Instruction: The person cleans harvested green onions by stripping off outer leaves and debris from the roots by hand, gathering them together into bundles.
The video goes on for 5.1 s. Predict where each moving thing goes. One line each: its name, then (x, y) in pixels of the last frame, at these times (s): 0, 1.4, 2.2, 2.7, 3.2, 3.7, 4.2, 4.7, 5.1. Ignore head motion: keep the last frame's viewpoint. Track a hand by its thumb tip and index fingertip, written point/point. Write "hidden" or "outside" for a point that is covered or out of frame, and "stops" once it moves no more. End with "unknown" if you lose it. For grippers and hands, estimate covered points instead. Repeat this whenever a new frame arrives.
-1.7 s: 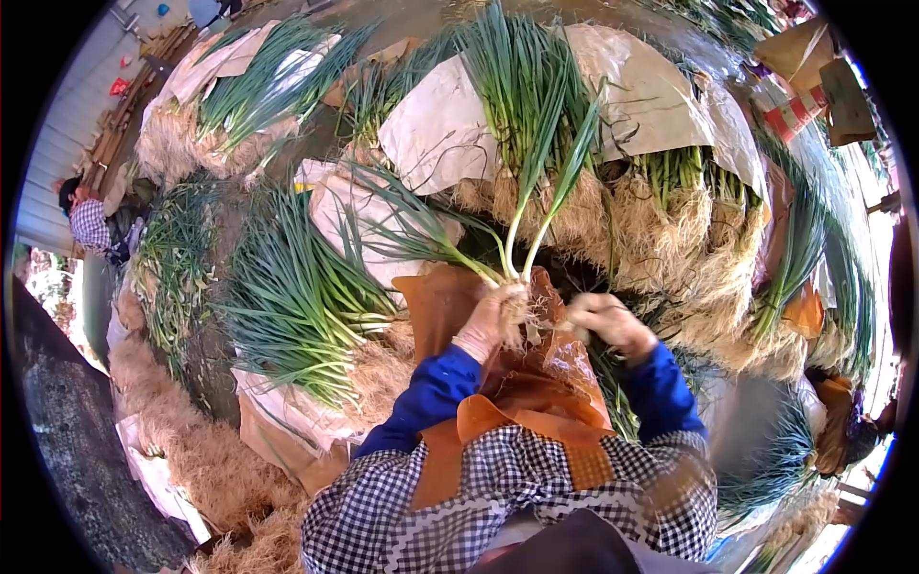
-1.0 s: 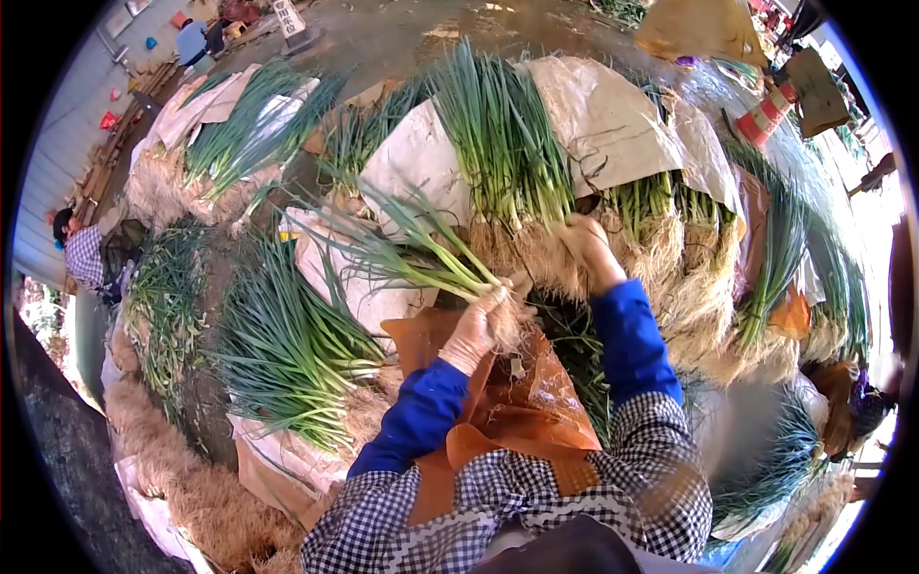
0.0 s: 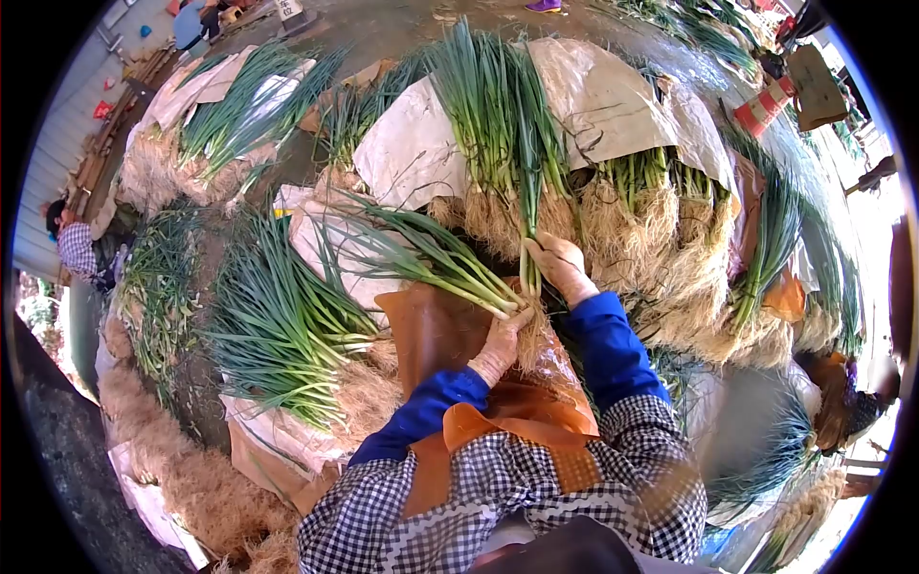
left hand: (531, 310)/(531, 296) (515, 301)/(523, 296) (508, 281)/(517, 280) (499, 287)/(515, 282) (502, 290)/(508, 287) (499, 288)/(509, 288) (504, 292)/(514, 295) stops
right hand: (529, 244)/(538, 247) (544, 282)/(543, 288) (547, 264)/(542, 272) (530, 231)/(517, 244) (523, 248)/(512, 259) (512, 229)/(507, 237) (578, 328)/(582, 328) (513, 238)/(513, 251) (535, 297)/(531, 314)

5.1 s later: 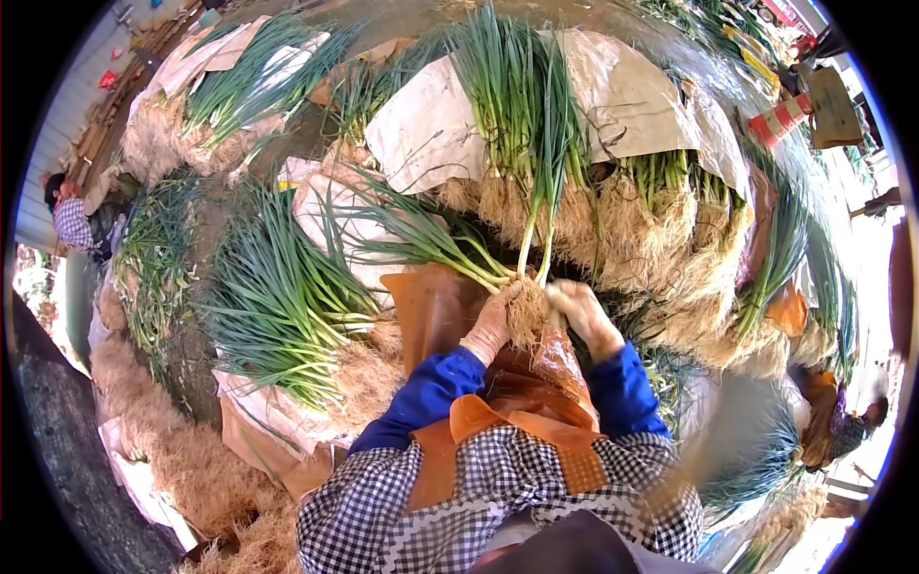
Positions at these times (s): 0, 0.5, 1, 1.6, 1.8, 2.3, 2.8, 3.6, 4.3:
bunch of green onions: (465, 258) (472, 260) (470, 254) (482, 245) (486, 201) (482, 254) (479, 253) (455, 217) (475, 253)
left hand: (519, 283)/(526, 279) (523, 292)/(531, 281) (528, 300)/(539, 278) (521, 294)/(543, 272) (499, 266)/(517, 231) (542, 305)/(545, 293) (532, 303)/(536, 286) (467, 265)/(484, 230) (538, 306)/(544, 295)
right hand: (553, 289)/(547, 306) (531, 282)/(537, 282) (567, 252)/(591, 263) (598, 284)/(599, 280) (570, 176)/(580, 179) (541, 266)/(550, 275) (544, 246)/(539, 253) (584, 246)/(592, 243) (540, 244)/(534, 253)

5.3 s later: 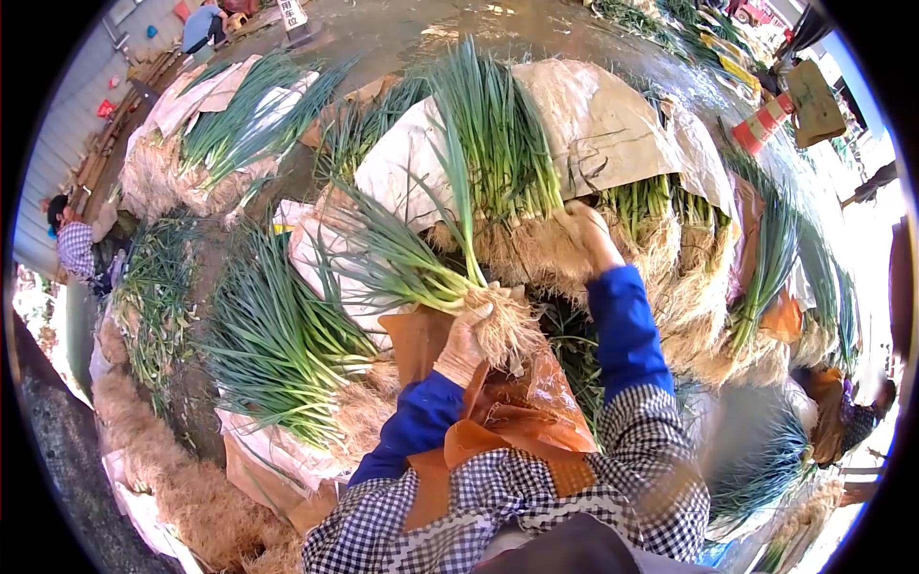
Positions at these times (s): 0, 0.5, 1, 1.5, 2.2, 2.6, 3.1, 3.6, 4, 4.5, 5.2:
bunch of green onions: (431, 276) (467, 301) (467, 304) (475, 305) (475, 305) (470, 305) (468, 306) (476, 308) (473, 303) (465, 296) (463, 297)
left hand: (489, 307)/(494, 283) (529, 344)/(534, 329) (532, 343)/(537, 328) (534, 346)/(541, 333) (538, 342)/(539, 322) (538, 348)/(541, 326) (539, 347)/(539, 327) (537, 346)/(540, 329) (525, 337)/(532, 323) (498, 326)/(517, 308) (491, 329)/(511, 319)
right hand: (554, 217)/(555, 221) (551, 274)/(550, 287) (540, 281)/(558, 281) (556, 289)/(556, 300) (590, 325)/(601, 329) (558, 263)/(553, 276) (558, 255)/(555, 265) (558, 296)/(571, 272) (603, 380)/(601, 379) (529, 302)/(506, 298) (525, 290)/(517, 289)

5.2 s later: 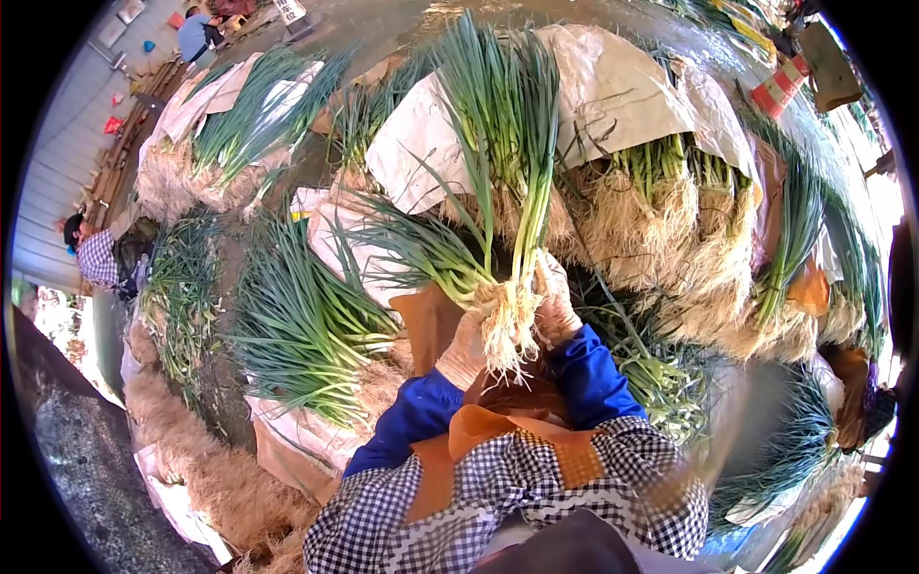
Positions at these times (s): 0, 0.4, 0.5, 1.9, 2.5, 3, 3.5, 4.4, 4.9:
bunch of green onions: (468, 270) (485, 274) (480, 265) (486, 272) (482, 267) (469, 273) (450, 269) (469, 289) (278, 212)
left hand: (498, 302)/(519, 290) (527, 306)/(548, 304) (516, 286)/(535, 283) (529, 317)/(536, 297) (516, 305)/(523, 291) (511, 317)/(532, 304) (469, 327)/(492, 322) (493, 363)/(506, 353) (220, 268)/(209, 245)
right hand: (534, 260)/(525, 260) (560, 338)/(557, 344) (557, 385)/(557, 382) (544, 281)/(546, 280) (546, 275)/(544, 277) (552, 193)/(569, 189) (647, 177)/(639, 176) (548, 215)/(551, 210) (650, 292)/(644, 289)

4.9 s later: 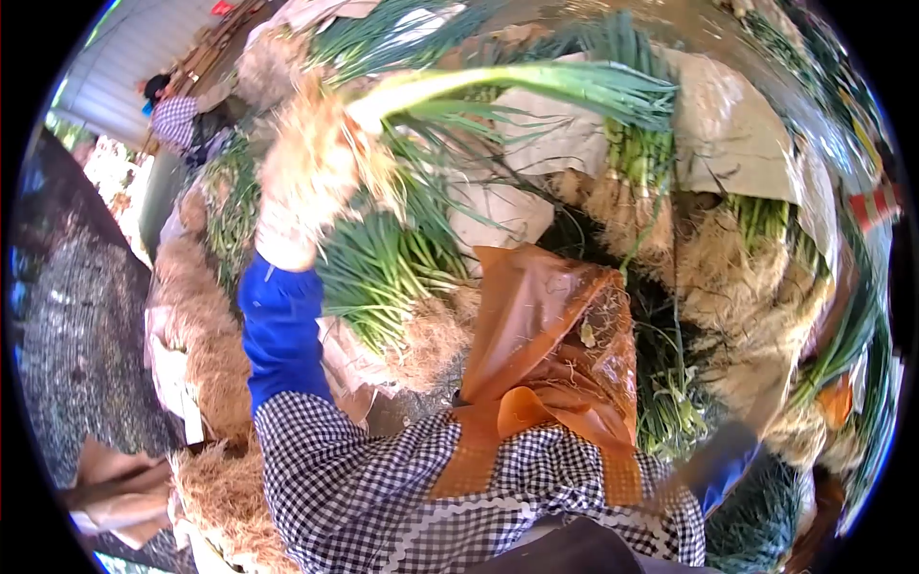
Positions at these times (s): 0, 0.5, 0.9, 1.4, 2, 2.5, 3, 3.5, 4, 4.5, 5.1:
bunch of green onions: (395, 122) (268, 166) (387, 274) (401, 280) stops
bunch of green onions: hidden hidden hidden hidden hidden (705, 128) (716, 145) (732, 150) (763, 227) (764, 227) (736, 217)
left hand: (352, 136)/(351, 108) (302, 179)/(312, 165) (418, 309)/(421, 306) (363, 313)/(348, 304) (405, 307)/(403, 306) (453, 311)/(452, 303) (636, 252)/(636, 246) (708, 275)/(707, 273) (725, 308)/(735, 305) (733, 305)/(735, 298) (710, 322)/(703, 299)
right hand: (718, 335)/(713, 331) (696, 364)/(693, 364) (698, 381)/(694, 382) (450, 253)/(450, 248) (438, 284)/(440, 287) (738, 281)/(740, 295) (716, 189)/(721, 192) (748, 188)/(748, 183) (753, 297)/(740, 282) (758, 287)/(757, 285) (718, 255)/(723, 261)

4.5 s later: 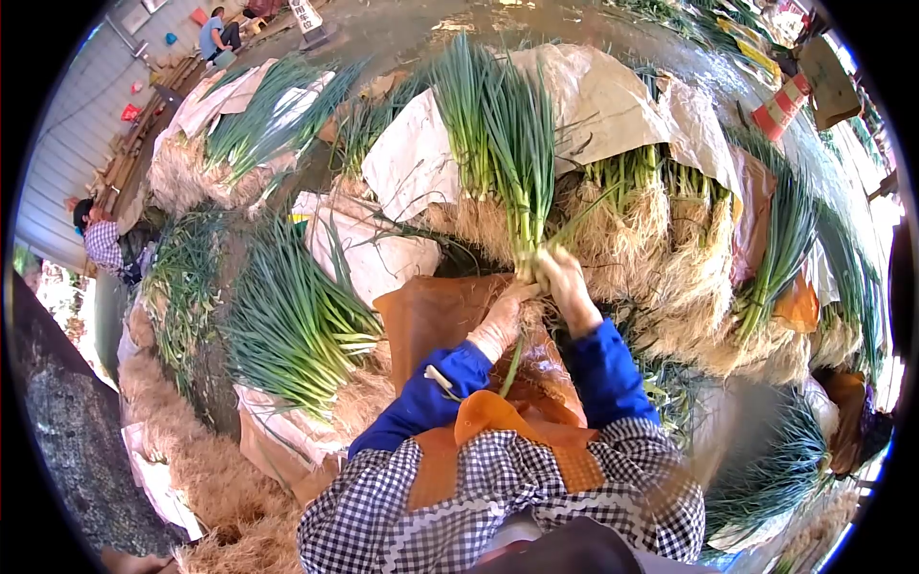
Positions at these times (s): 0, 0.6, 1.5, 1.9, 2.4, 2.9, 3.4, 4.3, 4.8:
left hand: (532, 284)/(539, 277) (526, 305)/(514, 287) (510, 287)/(514, 286) (516, 294)/(516, 281) (528, 288)/(528, 284) (529, 297)/(528, 286) (515, 291)/(523, 286) (492, 283)/(502, 285) (508, 299)/(517, 299)
right hand: (540, 262)/(539, 260) (521, 245)/(532, 247) (577, 377)/(584, 380) (521, 292)/(534, 284) (545, 403)/(544, 400) (534, 270)/(544, 282) (551, 352)/(563, 342) (519, 268)/(536, 269) (542, 232)/(533, 250)

